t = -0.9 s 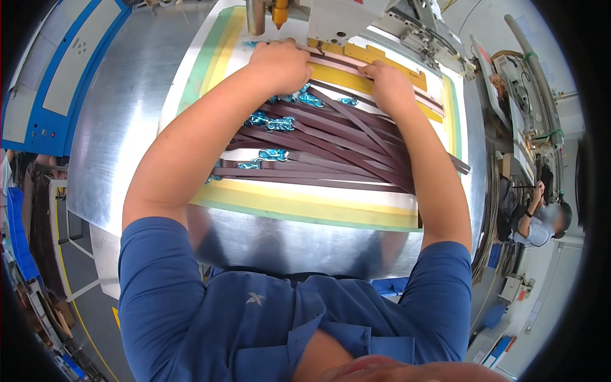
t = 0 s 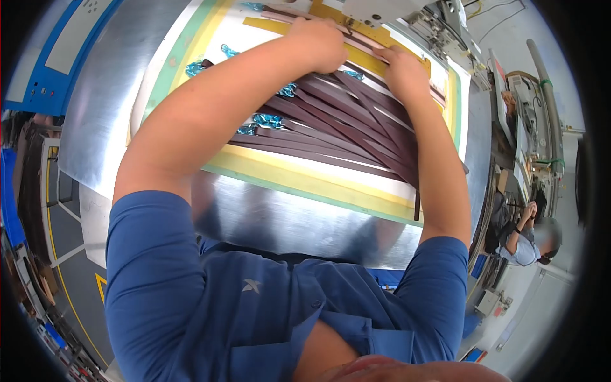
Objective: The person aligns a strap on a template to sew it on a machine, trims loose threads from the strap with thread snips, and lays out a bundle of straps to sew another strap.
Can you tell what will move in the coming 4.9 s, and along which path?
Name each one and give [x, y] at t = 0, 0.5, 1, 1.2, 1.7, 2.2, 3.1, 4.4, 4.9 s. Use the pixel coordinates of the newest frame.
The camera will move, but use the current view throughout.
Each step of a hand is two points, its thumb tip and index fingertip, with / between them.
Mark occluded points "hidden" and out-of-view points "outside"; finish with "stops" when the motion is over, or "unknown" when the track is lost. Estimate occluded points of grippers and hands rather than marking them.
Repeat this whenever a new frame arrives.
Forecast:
brown strap with blue-wrapped clasp: [359, 42] [356, 38] [363, 42] [364, 43] [369, 46] [367, 41] [372, 48] [372, 45] [368, 40]
left hand: [344, 54]/[336, 39] [352, 58]/[346, 39] [354, 57]/[348, 43] [352, 58]/[349, 40] [357, 60]/[356, 42] [380, 74]/[366, 53] [394, 85]/[386, 63] [414, 99]/[412, 73] [367, 58]/[347, 31]
right hand: [392, 64]/[373, 52] [395, 64]/[379, 54] [400, 68]/[383, 56] [409, 72]/[391, 61] [405, 70]/[387, 57] [425, 83]/[407, 70] [430, 92]/[419, 76] stops

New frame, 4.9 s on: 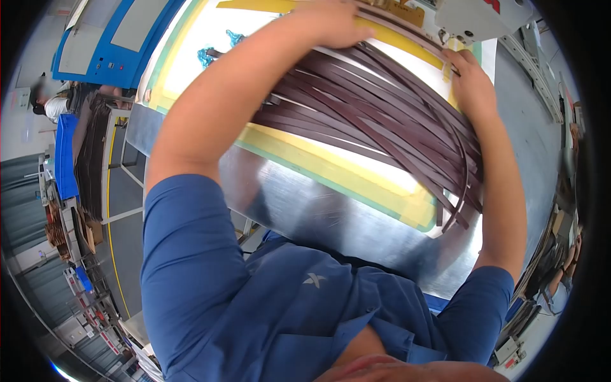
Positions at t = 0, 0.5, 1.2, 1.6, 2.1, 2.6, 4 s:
brown strap with blue-wrapped clasp: [368, 11] [347, 8] [339, 6] [335, 6] [331, 3] [344, 9] [352, 4]
thread snips: hidden [458, 71] [435, 44] [430, 45] [440, 47] hidden hidden
bundle of brown straps with blue-wrapped clasps: [348, 107] [348, 107] [348, 107] [348, 107] [348, 107] [339, 96] [298, 54]
left hand: [365, 30]/[345, 6] [242, 6]/outside [241, 5]/outside [243, 6]/outside [242, 6]/outside [245, 5]/outside [293, 16]/outside
right hand: [459, 74]/[445, 51] [460, 79]/[450, 57] [434, 51]/[436, 40] [433, 51]/[433, 42] [437, 42]/[435, 36] [323, 105]/[351, 52] [303, 52]/[304, 4]

